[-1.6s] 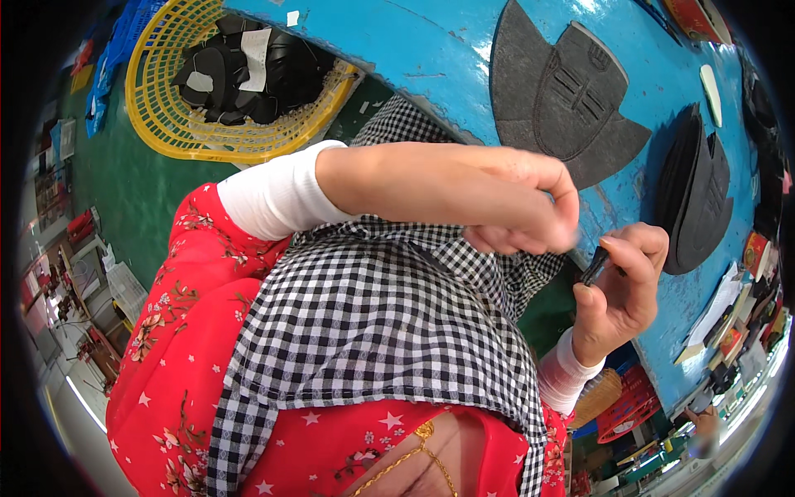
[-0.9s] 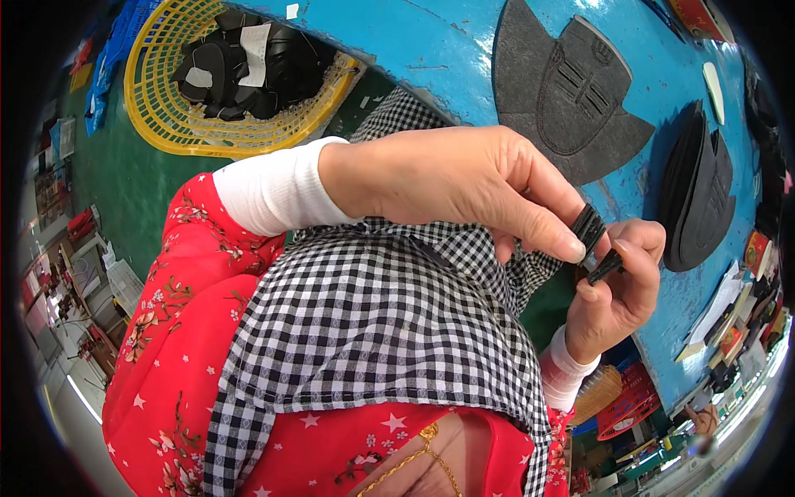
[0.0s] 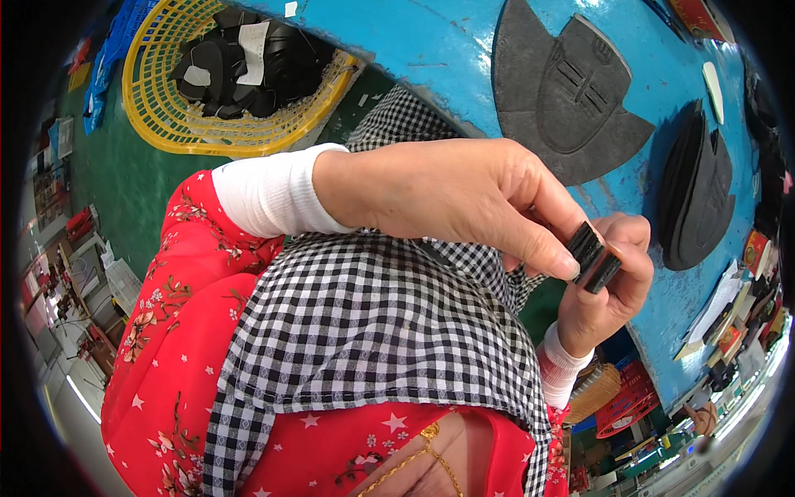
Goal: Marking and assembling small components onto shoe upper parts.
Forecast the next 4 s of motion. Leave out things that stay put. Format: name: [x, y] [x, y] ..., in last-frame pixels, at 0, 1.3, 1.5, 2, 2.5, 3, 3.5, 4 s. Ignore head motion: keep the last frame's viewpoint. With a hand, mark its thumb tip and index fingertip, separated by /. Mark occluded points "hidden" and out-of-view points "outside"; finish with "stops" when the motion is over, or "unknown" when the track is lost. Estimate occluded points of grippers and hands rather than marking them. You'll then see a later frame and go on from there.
bunch of small black strips: [591, 256] [644, 65] [635, 33] [611, 54] [624, 56] [606, 26] [578, 201] [569, 199]
left hand: [558, 275]/[583, 273] [593, 18]/[606, 45] outside/[596, 14] [615, 23]/[627, 60] [640, 70]/[638, 90] [619, 21]/[625, 44] [571, 226]/[586, 200] [556, 241]/[575, 212]
right hand: [567, 297]/[603, 239] [633, 71]/[638, 30] [629, 37]/[636, 11] [582, 56]/[599, 11] [688, 181]/[693, 145] [690, 189]/[696, 164] [579, 226]/[599, 218] [598, 225]/[594, 221]

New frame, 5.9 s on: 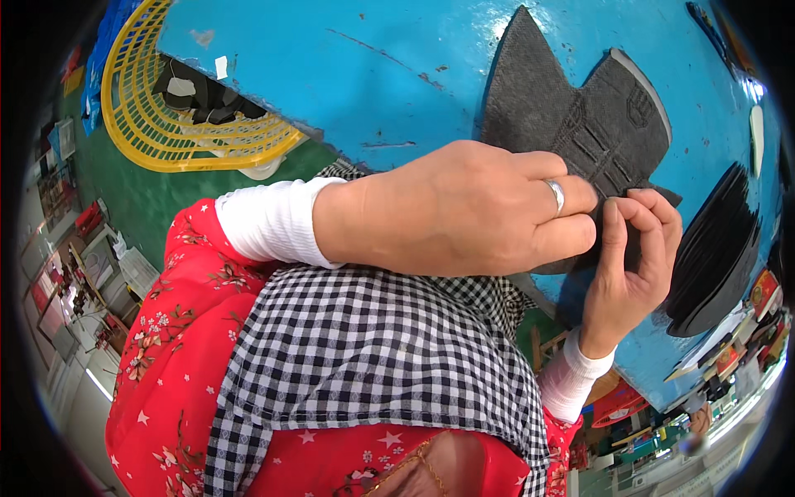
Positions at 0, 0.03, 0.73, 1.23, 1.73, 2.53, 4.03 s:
bunch of small black strips: hidden hidden hidden [538, 196] [532, 247] [506, 279] [501, 296]
thin black strip: hidden hidden hidden [600, 227] [586, 295] [560, 320] [551, 331]
left hand: [535, 233]/[559, 222] [537, 232]/[561, 222] [542, 240]/[561, 218] [568, 239]/[576, 211] [557, 308]/[552, 287] [540, 332]/[543, 321] [531, 344]/[530, 335]
right hand: [607, 206]/[617, 204] [606, 206]/[617, 204] [608, 207]/[624, 218] [639, 233]/[654, 233] [565, 294]/[600, 284] [579, 306]/[587, 294] [537, 330]/[557, 333]

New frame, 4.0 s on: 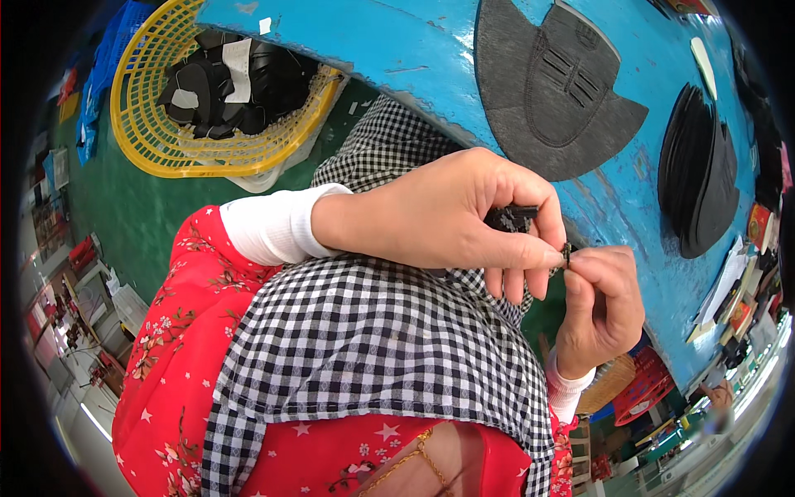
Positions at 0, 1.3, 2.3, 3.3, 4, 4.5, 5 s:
thin black strip: [566, 255] [563, 125] hidden hidden hidden hidden hidden
left hand: [551, 260]/[547, 260] [500, 131]/[523, 123] [507, 137]/[513, 131] [504, 130]/[508, 119] [505, 135]/[514, 135] [511, 121]/[514, 115] [508, 127]/[506, 119]
right hand: [552, 266]/[573, 261] [575, 135]/[583, 125] [616, 138]/[637, 128] [594, 171]/[601, 162] [591, 154]/[601, 142] [613, 157]/[613, 140] [564, 164]/[562, 155]

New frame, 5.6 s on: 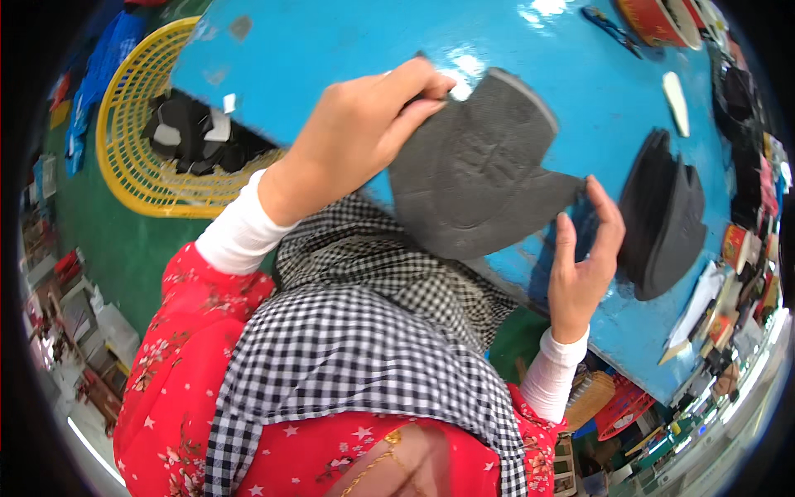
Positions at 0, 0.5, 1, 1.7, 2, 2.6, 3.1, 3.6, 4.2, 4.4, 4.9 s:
dark grey embossed shoe upper: [677, 232] [671, 224] [681, 227] [480, 164] [476, 158] [465, 147] stops
bunch of small black strips: hidden [380, 104] [367, 104] [332, 117] [340, 118] [423, 253] [427, 271] [419, 285] [413, 250] hidden hidden
thin black strip: hidden hidden hidden hidden hidden hidden [487, 294] [488, 286] [489, 278] [518, 200] [506, 184]
left hand: [420, 95]/[419, 92] [412, 102]/[412, 97] [395, 95]/[401, 94] [360, 105]/[365, 103] [365, 108]/[370, 106] [460, 270]/[480, 286] [457, 301]/[473, 304] [458, 316]/[458, 316] [444, 283]/[454, 271] [441, 202]/[464, 188] [443, 213]/[474, 204]
right hand: [567, 218]/[592, 188] [680, 240]/[696, 236] [698, 261]/[702, 274] [549, 215]/[567, 182] [549, 216]/[564, 196] [467, 285]/[478, 258] [522, 299]/[522, 297] [511, 315]/[520, 298] [495, 279]/[501, 277] [524, 208]/[529, 209] [513, 192]/[521, 191]

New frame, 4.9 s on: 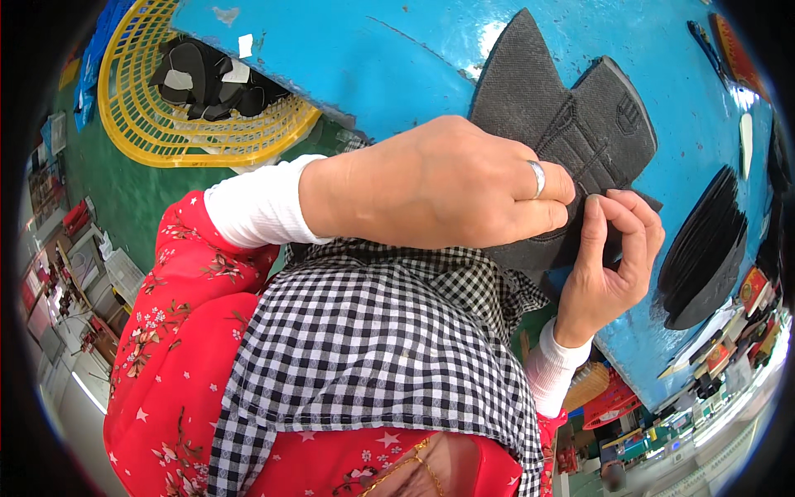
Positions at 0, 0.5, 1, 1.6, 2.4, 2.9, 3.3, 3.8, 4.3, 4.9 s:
bunch of small black strips: hidden hidden [527, 203] [537, 247] [550, 245] [555, 240] [561, 256] [558, 247] [533, 203] hidden
left hand: [517, 214]/[554, 212] [505, 209]/[547, 205] [561, 131]/[609, 196] [575, 151]/[610, 224] [561, 190]/[604, 216] [543, 277]/[578, 252] [536, 280]/[578, 246] [539, 271]/[566, 244] [546, 244]/[572, 215] [514, 176]/[529, 160]
right hand: [588, 201]/[597, 203] [587, 198]/[609, 215] [590, 255]/[619, 252] [563, 239]/[589, 227] [526, 264]/[568, 238] [544, 285]/[593, 256] [564, 262]/[586, 256] [570, 260]/[582, 247] [565, 264]/[574, 261] [578, 183]/[590, 180]

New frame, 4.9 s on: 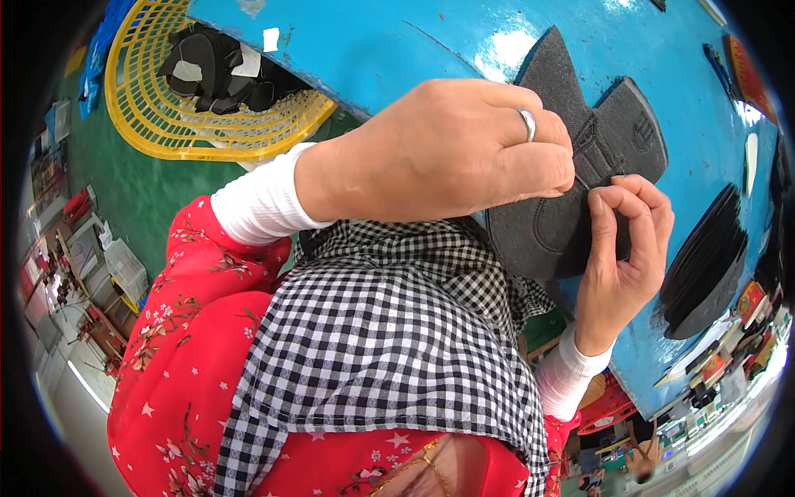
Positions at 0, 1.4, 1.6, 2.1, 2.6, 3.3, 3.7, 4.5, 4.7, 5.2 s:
bunch of small black strips: hidden outside [533, 26] [543, 151] [532, 262] [521, 246] [522, 213] [522, 156] [522, 142] [526, 244]
small ribbed block of black strips: [658, 4] [658, 4] [658, 4] [687, 173] [580, 282] [577, 261] [563, 186] [577, 195] [571, 156] [570, 261]
left hand: [533, 188]/[550, 175] outside unknown
right hand: [591, 196]/[603, 194] [628, 235]/[642, 242] [620, 229]/[634, 236] [639, 260]/[659, 253] [579, 292]/[606, 293] [589, 275]/[604, 272] [616, 178]/[623, 180] [606, 177]/[623, 176] [638, 182]/[652, 177] [572, 265]/[593, 258]

